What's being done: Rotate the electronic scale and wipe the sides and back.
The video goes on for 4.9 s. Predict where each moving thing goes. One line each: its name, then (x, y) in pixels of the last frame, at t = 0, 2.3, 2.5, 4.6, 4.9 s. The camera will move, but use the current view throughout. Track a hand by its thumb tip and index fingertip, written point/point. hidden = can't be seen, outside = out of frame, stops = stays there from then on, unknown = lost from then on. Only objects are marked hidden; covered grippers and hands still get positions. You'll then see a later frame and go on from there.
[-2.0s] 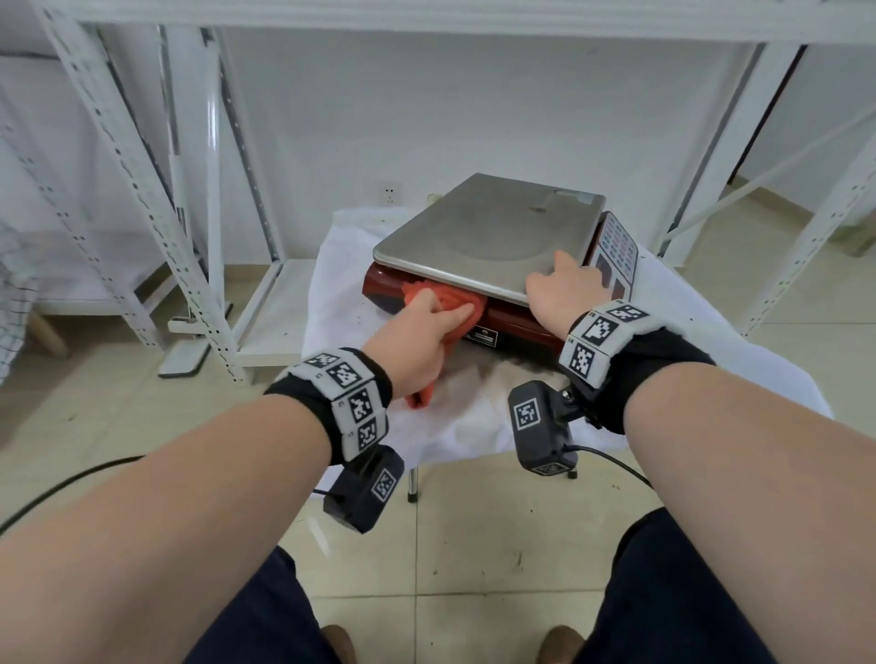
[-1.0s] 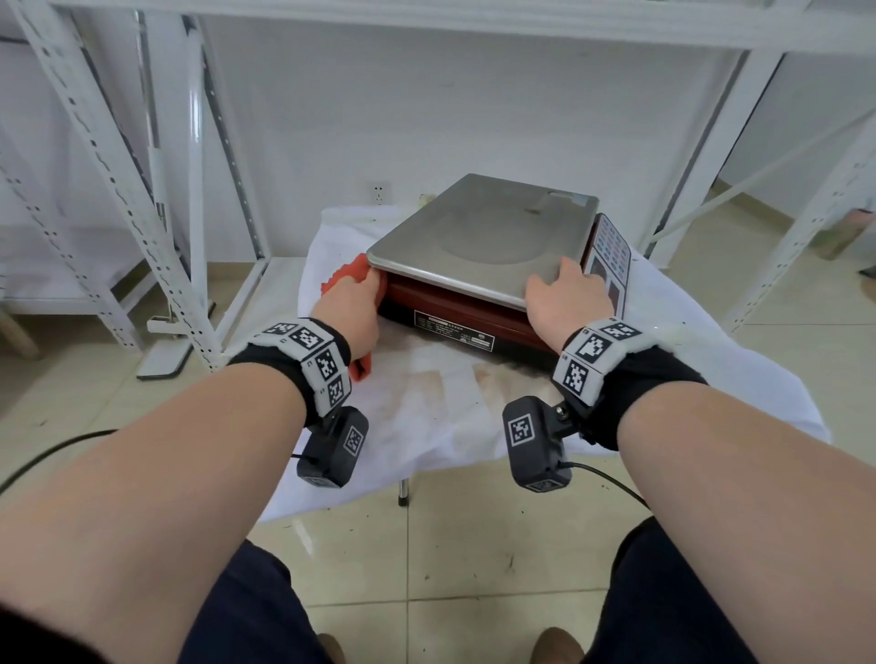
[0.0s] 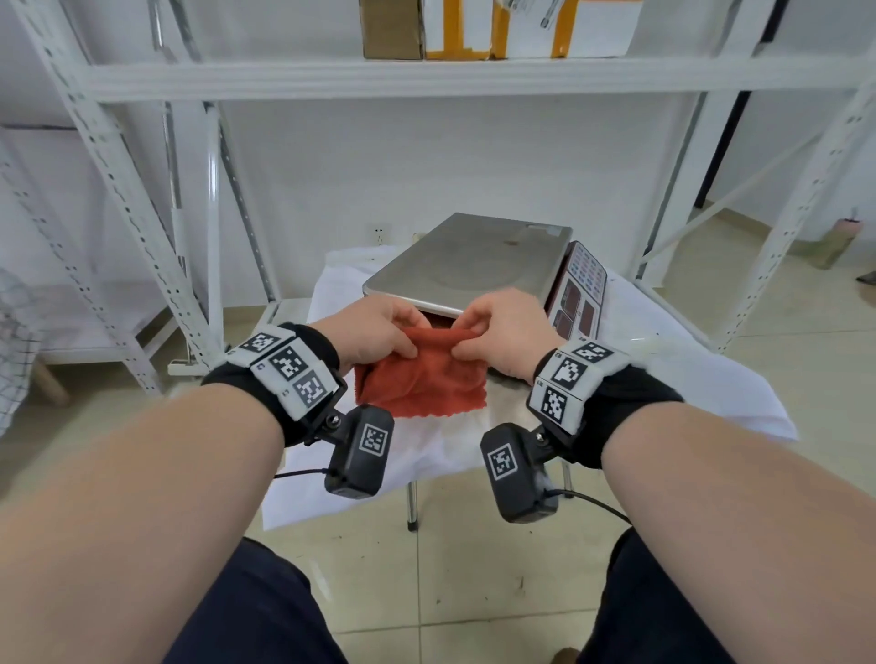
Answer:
red electronic scale: (493, 290) (556, 337) (558, 335) (456, 326) (423, 328)
steel weighing pan: (472, 260) (585, 282) (583, 281) (462, 270) (434, 268)
red-orange cloth: (423, 372) (466, 339) (469, 332) (409, 368) (362, 377)
left hand: (409, 355)/(431, 340) (483, 302)/(469, 329) (500, 293)/(492, 324) (432, 335)/(427, 371) (372, 355)/(380, 349)

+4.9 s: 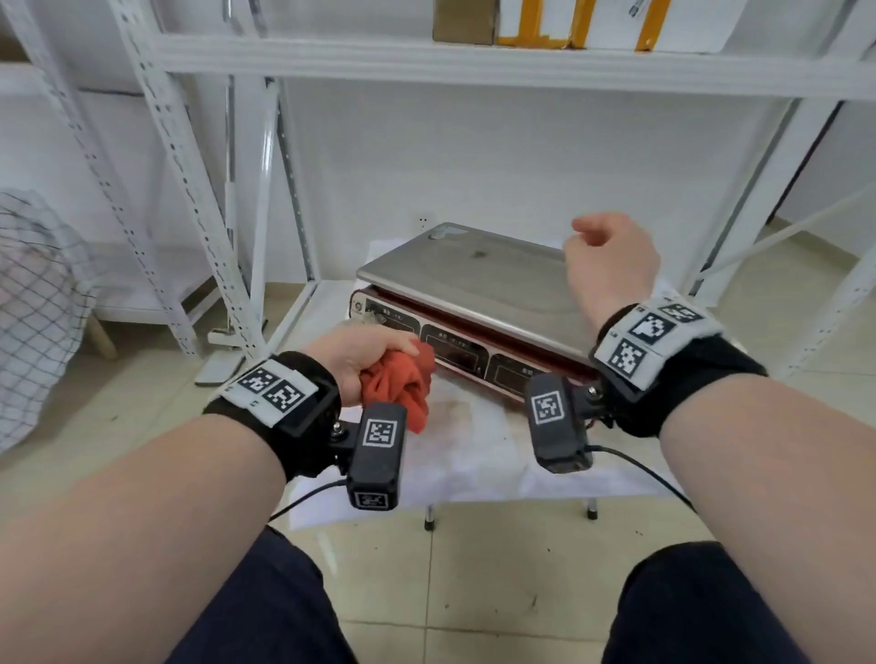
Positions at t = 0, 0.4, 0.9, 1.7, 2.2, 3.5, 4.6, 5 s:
red electronic scale: (472, 335) (472, 335) (463, 335) (470, 331) (471, 313) (505, 324) stops
steel weighing pan: (493, 279) (493, 279) (498, 273) (493, 268) (466, 229) (494, 232) (518, 240) (522, 240)
red-orange cloth: (401, 381) (380, 366) (314, 300) (357, 330) (374, 268) (437, 310) (487, 316) (496, 315)
left hand: (413, 359)/(422, 353) (382, 351)/(405, 342) (299, 286)/(311, 270) (350, 299)/(369, 302) (364, 274)/(375, 284) (432, 305)/(450, 305) (491, 322)/(511, 317) (494, 311)/(517, 308)
right hand: (573, 240)/(565, 223) (419, 335)/(407, 328) (438, 310)/(448, 286) (472, 329)/(466, 297) (491, 241)/(516, 248) (546, 253)/(528, 232) (572, 270)/(585, 262) (567, 268)/(597, 270)

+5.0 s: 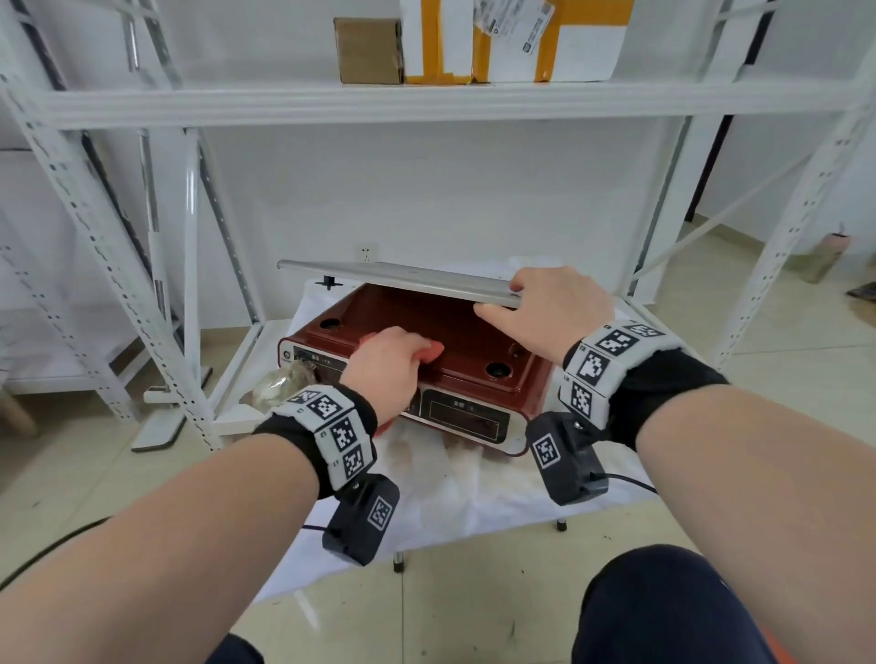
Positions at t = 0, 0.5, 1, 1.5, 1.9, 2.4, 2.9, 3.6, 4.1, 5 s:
steel weighing pan: (427, 279) (429, 283) (430, 291) (432, 293) (431, 291) (432, 296) (431, 297) (425, 297) (421, 305) (420, 307)
red-orange cloth: (422, 350) (471, 383) (509, 394) (408, 354) (353, 408) (435, 411) (467, 418) (505, 416) (479, 379) (446, 448)
left hand: (418, 347)/(443, 341) (463, 380)/(488, 376) (477, 399)/(517, 399) (384, 350)/(419, 347) (362, 344)/(370, 340) (435, 378)/(463, 361) (474, 395)/(507, 373) (498, 476)/(516, 499) (496, 446)/(511, 459) (456, 398)/(493, 392)
right hand: (479, 300)/(512, 296) (493, 305)/(521, 285) (501, 318)/(526, 300) (508, 323)/(530, 306) (502, 317)/(527, 301) (502, 327)/(526, 306) (502, 332)/(527, 309) (502, 341)/(525, 308) (498, 359)/(520, 321) (499, 363)/(523, 331)

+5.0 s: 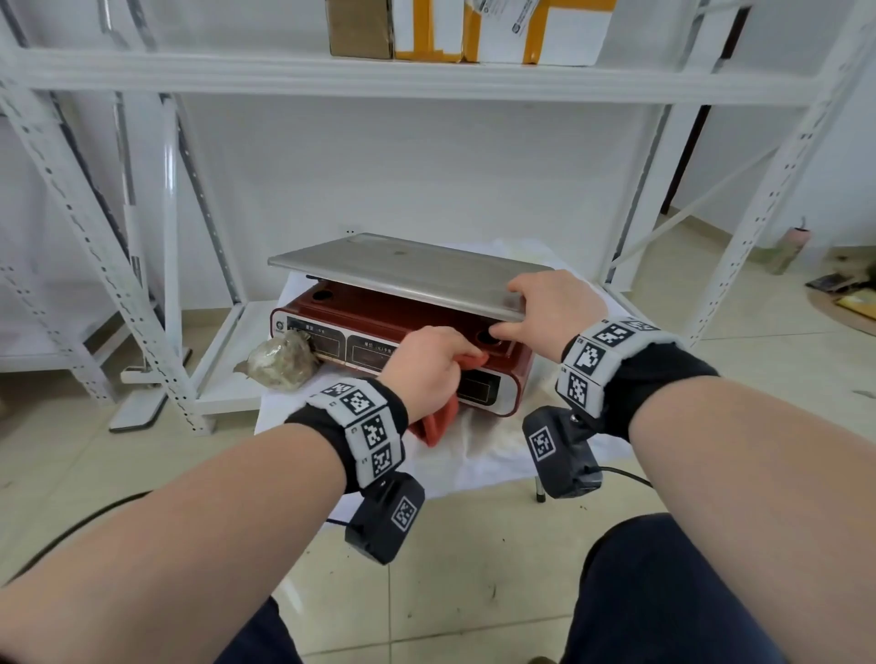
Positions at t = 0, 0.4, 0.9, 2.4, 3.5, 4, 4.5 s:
steel weighing pan: (415, 272) (420, 277) (416, 282) (410, 292) (383, 279) stops
red-orange cloth: (438, 408) (489, 370) (361, 395) (256, 367) (216, 316) (267, 317) (262, 314)
left hand: (448, 361)/(482, 357) (496, 421)/(521, 436) (357, 363)/(399, 344) (223, 353)/(253, 329) (212, 310)/(225, 303) (259, 333)/(273, 340) (262, 325)/(266, 333)
right hand: (489, 328)/(511, 300) (491, 341)/(512, 319) (479, 356)/(505, 329) (269, 352)/(261, 355) (317, 290)/(336, 278) (324, 307)/(337, 290) (324, 307)/(337, 289)

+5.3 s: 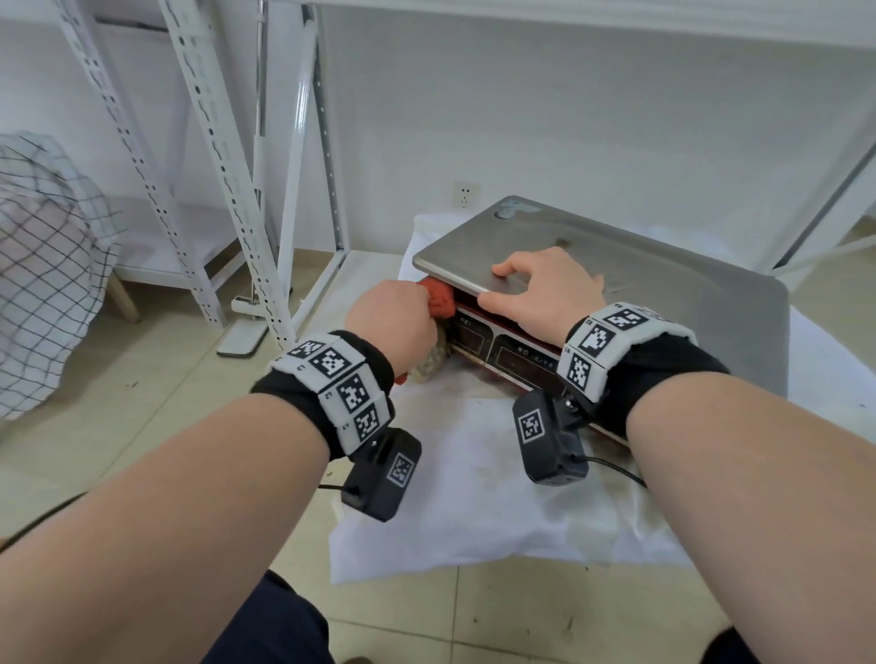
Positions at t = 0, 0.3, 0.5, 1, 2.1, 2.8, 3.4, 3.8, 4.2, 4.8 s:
red electronic scale: (547, 345) (548, 348) (546, 344) (543, 342) (567, 351) stops
steel weighing pan: (606, 288) (610, 288) (612, 287) (614, 284) (625, 284) (630, 295) (630, 295) (634, 294) (638, 295) (641, 295)
red-orange cloth: (435, 297) (442, 304) (446, 311) (449, 317) (464, 339) (476, 365) (483, 350) (472, 345) (468, 360) (459, 372)
left hand: (418, 317)/(424, 321) (440, 328)/(439, 321) (451, 337)/(453, 337) (445, 337)/(449, 336) (459, 324)/(464, 330) (470, 338)/(492, 333) (476, 318)/(504, 306) (478, 312)/(495, 313) (461, 350)/(469, 344) (449, 357)/(463, 340)
right hand: (476, 291)/(490, 273) (480, 291)/(492, 270) (480, 292)/(491, 271) (479, 292)/(490, 270) (535, 314)/(537, 276) stops

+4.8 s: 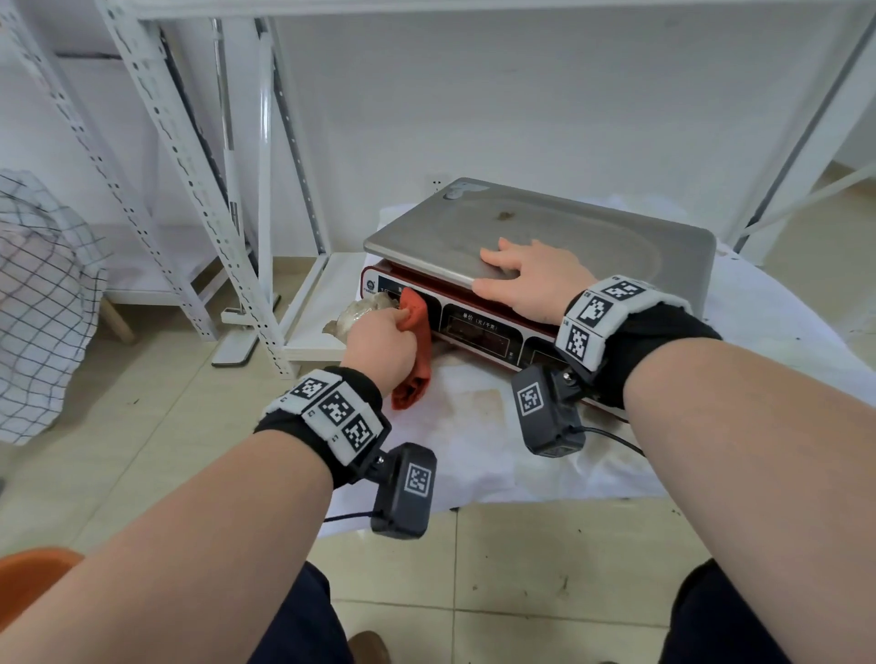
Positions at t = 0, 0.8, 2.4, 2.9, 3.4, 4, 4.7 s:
red-orange cloth: (415, 345) (458, 363) (513, 386) (538, 400) (478, 387) (466, 362) (456, 350)
left hand: (402, 331)/(418, 316) (444, 358)/(448, 351) (494, 364)/(510, 369) (541, 386)/(579, 366) (472, 365)/(483, 376) (458, 344)/(465, 321) (433, 331)/(439, 294)
right hand: (473, 281)/(475, 248) (474, 282)/(477, 248) (554, 297)/(549, 284) (557, 298)/(549, 277) (554, 296)/(548, 279) stops

